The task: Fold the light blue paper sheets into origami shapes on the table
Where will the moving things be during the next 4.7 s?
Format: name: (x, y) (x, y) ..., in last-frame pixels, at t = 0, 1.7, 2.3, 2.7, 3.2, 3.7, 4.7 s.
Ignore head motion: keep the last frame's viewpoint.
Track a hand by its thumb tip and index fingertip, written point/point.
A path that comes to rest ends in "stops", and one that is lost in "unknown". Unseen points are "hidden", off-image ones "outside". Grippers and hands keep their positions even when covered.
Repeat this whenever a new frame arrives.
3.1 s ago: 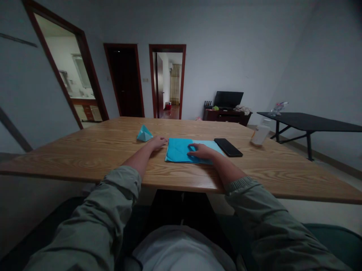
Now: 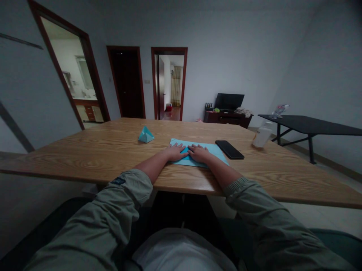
bright blue origami paper: (185, 151) (178, 141) (187, 144) (187, 142) (186, 140) (185, 150) (185, 151)
left hand: (188, 154)/(186, 148) (180, 138)/(179, 142) (189, 142)/(188, 136) (182, 136)/(181, 138) (173, 130)/(171, 130) (173, 149)/(171, 143) (185, 158)/(187, 153)
right hand: (188, 152)/(188, 147) (189, 145)/(189, 147) (184, 147)/(182, 141) (189, 143)/(187, 140) (200, 138)/(198, 138) (198, 150)/(198, 146) (188, 157)/(186, 150)

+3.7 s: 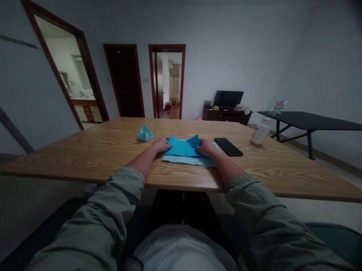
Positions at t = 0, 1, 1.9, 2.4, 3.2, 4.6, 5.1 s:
left hand: (172, 147)/(170, 141) (184, 156)/(185, 150) (183, 159)/(185, 151) (182, 150)/(182, 152) (175, 149)/(177, 142) (178, 152)/(173, 147) (175, 147)/(175, 146)
right hand: (196, 147)/(196, 144) (186, 154)/(185, 148) (187, 159)/(185, 150) (188, 150)/(189, 152) (193, 148)/(191, 148) (191, 150)/(195, 149) (193, 150)/(196, 150)

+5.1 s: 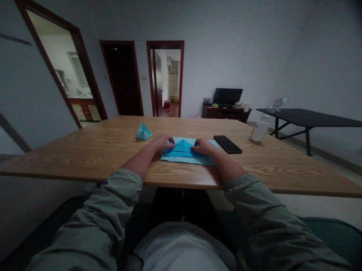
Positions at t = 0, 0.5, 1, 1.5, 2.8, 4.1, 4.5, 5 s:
left hand: (175, 146)/(174, 145) (173, 144)/(171, 143) (175, 148)/(173, 147) (175, 150)/(177, 146) (175, 148)/(175, 146) (186, 153)/(187, 146) stops
right hand: (192, 148)/(195, 148) (199, 143)/(199, 143) (193, 145)/(195, 146) (190, 152)/(188, 142) (190, 149)/(189, 146) (198, 145)/(197, 142) (195, 146)/(194, 143) (198, 148)/(198, 145)

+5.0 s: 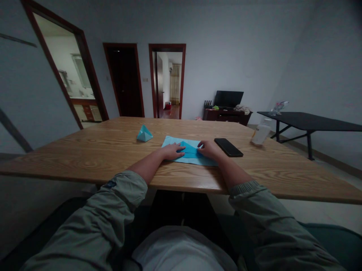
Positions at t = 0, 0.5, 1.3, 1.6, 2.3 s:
bright blue origami paper: (187, 151) (188, 152) (185, 146) (185, 141) (189, 133)
left hand: (185, 155)/(185, 148) (187, 155)/(186, 147) (183, 145)/(178, 134) (179, 138)/(177, 131) (183, 133)/(184, 132)
right hand: (199, 150)/(198, 148) (196, 148)/(199, 148) (197, 140)/(194, 139) (200, 134)/(197, 133) (186, 143)/(182, 136)

